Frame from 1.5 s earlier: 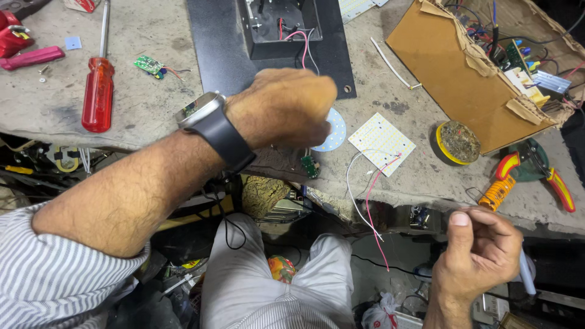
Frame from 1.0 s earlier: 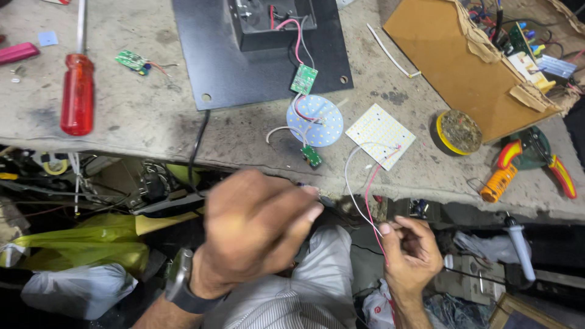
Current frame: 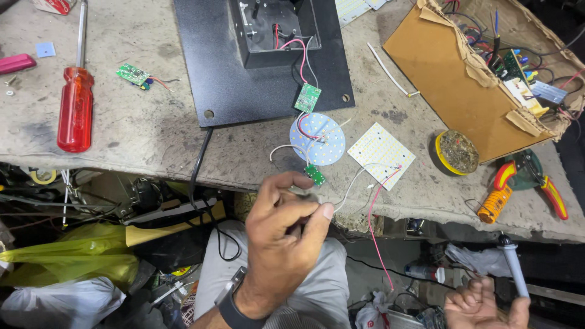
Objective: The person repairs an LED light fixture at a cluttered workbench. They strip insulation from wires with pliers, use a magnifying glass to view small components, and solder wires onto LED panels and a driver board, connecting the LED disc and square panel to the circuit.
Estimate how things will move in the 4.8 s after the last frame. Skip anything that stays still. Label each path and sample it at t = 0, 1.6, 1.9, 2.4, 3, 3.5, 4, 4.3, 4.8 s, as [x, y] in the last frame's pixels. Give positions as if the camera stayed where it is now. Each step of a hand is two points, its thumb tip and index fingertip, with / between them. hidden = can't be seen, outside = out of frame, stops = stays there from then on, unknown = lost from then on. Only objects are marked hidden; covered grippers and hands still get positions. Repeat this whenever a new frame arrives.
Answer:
soldering iron: [513, 263] hidden [486, 253] [451, 249] [439, 245] [436, 220] [436, 220] [454, 221] [448, 225]
square LED panel with red and white wires: [381, 155] [372, 156] [370, 155] stops
left hand: [324, 212]/[319, 209] [315, 203]/[307, 203] [317, 200]/[310, 199] stops

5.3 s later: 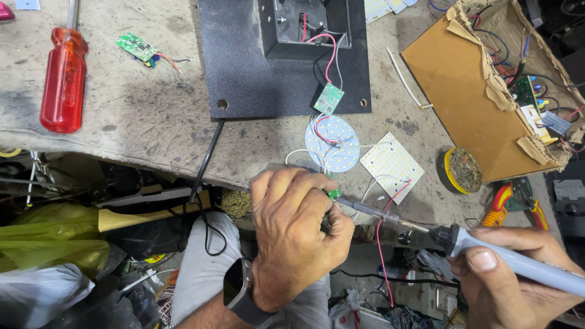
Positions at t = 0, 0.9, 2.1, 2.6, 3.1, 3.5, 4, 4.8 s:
soldering iron: [450, 239] [478, 262] [469, 155] [363, 135] [413, 152] [416, 155] [459, 172] [435, 309]
small green driver board with white wires: [334, 193] [335, 192] [335, 191] [342, 197] [365, 201] [375, 199] stops
square LED panel with red and white wires: [391, 167] [393, 167] [394, 168] [412, 166] [384, 163] [385, 160] [393, 167] [397, 170]
left hand: [333, 209]/[328, 204] [334, 206]/[328, 206] [363, 267]/[364, 252] [349, 255]/[350, 246] [358, 235]/[362, 228] [355, 223]/[359, 211] [343, 217]/[340, 210] [345, 218]/[337, 215]
right hand: [482, 252]/[488, 254] [450, 301]/[492, 287] [395, 210]/[468, 186] [347, 204]/[366, 152] [357, 203]/[413, 173] [365, 200]/[414, 178] [396, 212]/[467, 195] [463, 325]/[447, 300]

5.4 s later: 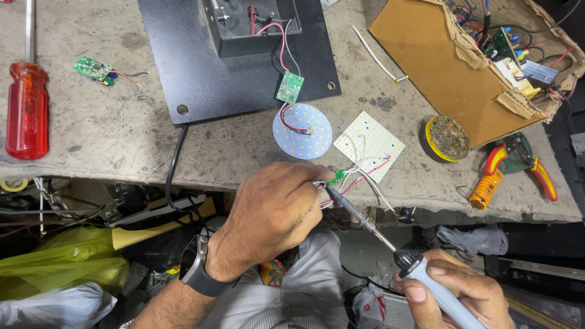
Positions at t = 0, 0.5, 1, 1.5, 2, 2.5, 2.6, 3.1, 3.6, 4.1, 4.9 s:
soldering iron: [410, 264] [416, 263] [415, 262] [413, 261] [435, 254] [553, 275] [568, 281] [547, 316] [496, 233] [535, 260] hidden
small green driver board with white wires: [335, 177] [336, 177] [336, 178] [335, 178] [336, 179] [335, 179] [334, 180] [325, 179] [333, 177] [329, 180] [291, 178]
square LED panel with red and white wires: [369, 146] [369, 147] [368, 146] [368, 147] [367, 147] [368, 146] [369, 146] [377, 135] stops
left hand: [318, 204]/[308, 200] [317, 204]/[307, 202] [318, 202]/[307, 202] [317, 202]/[306, 201] [318, 201]/[305, 202] [319, 202]/[306, 202] [319, 201]/[309, 200] [318, 203]/[309, 192] [337, 160]/[370, 135] [336, 124]/[329, 114] [218, 178]/[196, 164]
right hand: [414, 286]/[436, 270] [424, 281]/[447, 268] [419, 280]/[443, 264] [411, 268]/[448, 259] [442, 267]/[465, 253] [579, 300]/[554, 298] outside/[566, 306] outside [504, 234]/[489, 235] [401, 205]/[438, 189] [393, 149]/[412, 79]

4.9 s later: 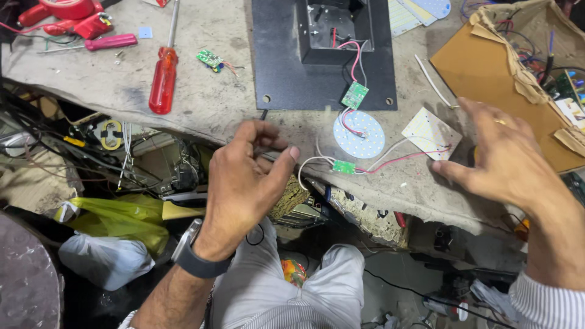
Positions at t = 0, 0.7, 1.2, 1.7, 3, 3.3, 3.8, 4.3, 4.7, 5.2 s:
spliced power cable with bare ends: hidden hidden hidden hidden [190, 249] [225, 262] [240, 255] [229, 270] [241, 274] [263, 269]
left hand: [289, 152]/[273, 139] [153, 265]/[146, 267] [67, 215]/[33, 213] [166, 283]/[159, 284] [191, 270]/[202, 269] [213, 283]/[216, 273] [230, 262]/[231, 256] [95, 206]/[61, 189] [39, 185]/outside [43, 176]/[15, 168]
right hand: [439, 166]/[467, 105] [346, 293]/[348, 278] [341, 310]/[342, 293] [297, 287]/[298, 278] [207, 246]/[197, 237] [216, 219]/[205, 223] [249, 263]/[243, 247] [251, 261]/[241, 262] [265, 266]/[254, 268] [290, 262]/[277, 263]

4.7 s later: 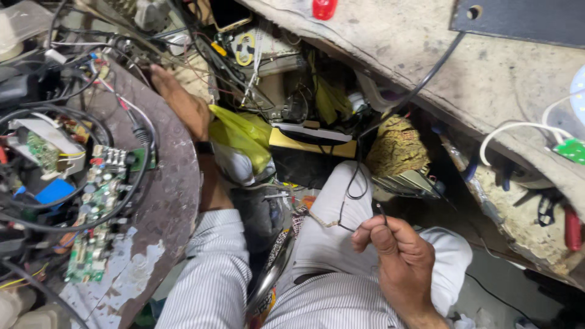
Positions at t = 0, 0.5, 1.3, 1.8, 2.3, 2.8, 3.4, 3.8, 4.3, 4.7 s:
spliced power cable with bare ends: [347, 228] [377, 235] [495, 193] [491, 207] [490, 184] [429, 180] [418, 169] [412, 168] [411, 167] [407, 167]
left hand: [189, 85]/[143, 47] [195, 77]/[177, 64] [554, 120]/[532, 118] outside/[553, 135] [542, 85]/[516, 101] [474, 87]/[458, 101] [457, 86]/[444, 98] [440, 89]/[431, 99] [442, 90]/[435, 94] [432, 92]/[424, 96]
right hand: [377, 231]/[362, 227] [414, 241]/[394, 235] [538, 228]/[499, 206] [528, 223]/[484, 207] [528, 203]/[489, 189] [458, 189]/[431, 181] [445, 182]/[421, 174] [440, 180]/[417, 169] [438, 179]/[412, 169] [434, 180]/[410, 169]

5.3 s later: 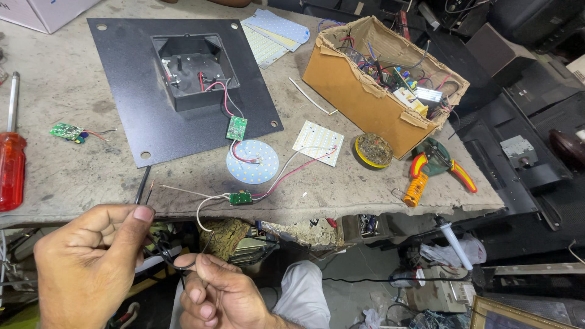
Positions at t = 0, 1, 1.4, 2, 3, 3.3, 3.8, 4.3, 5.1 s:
spliced power cable with bare ends: [172, 265] [182, 272] [191, 272] [234, 320] [249, 325] [274, 324] [259, 289] [203, 245] [208, 212]
left hand: [143, 212]/[145, 212] [149, 216]/[153, 221] [154, 228]/[161, 233] [163, 315]/[169, 293] unknown
right hand: [205, 258]/[182, 263] [224, 260]/[200, 263] [231, 264]/[206, 267] [256, 293]/[237, 300] [305, 294]/[295, 282] [323, 277]/[312, 281] [307, 255]/[303, 242] [207, 233]/[198, 224] [197, 210]/[190, 199]

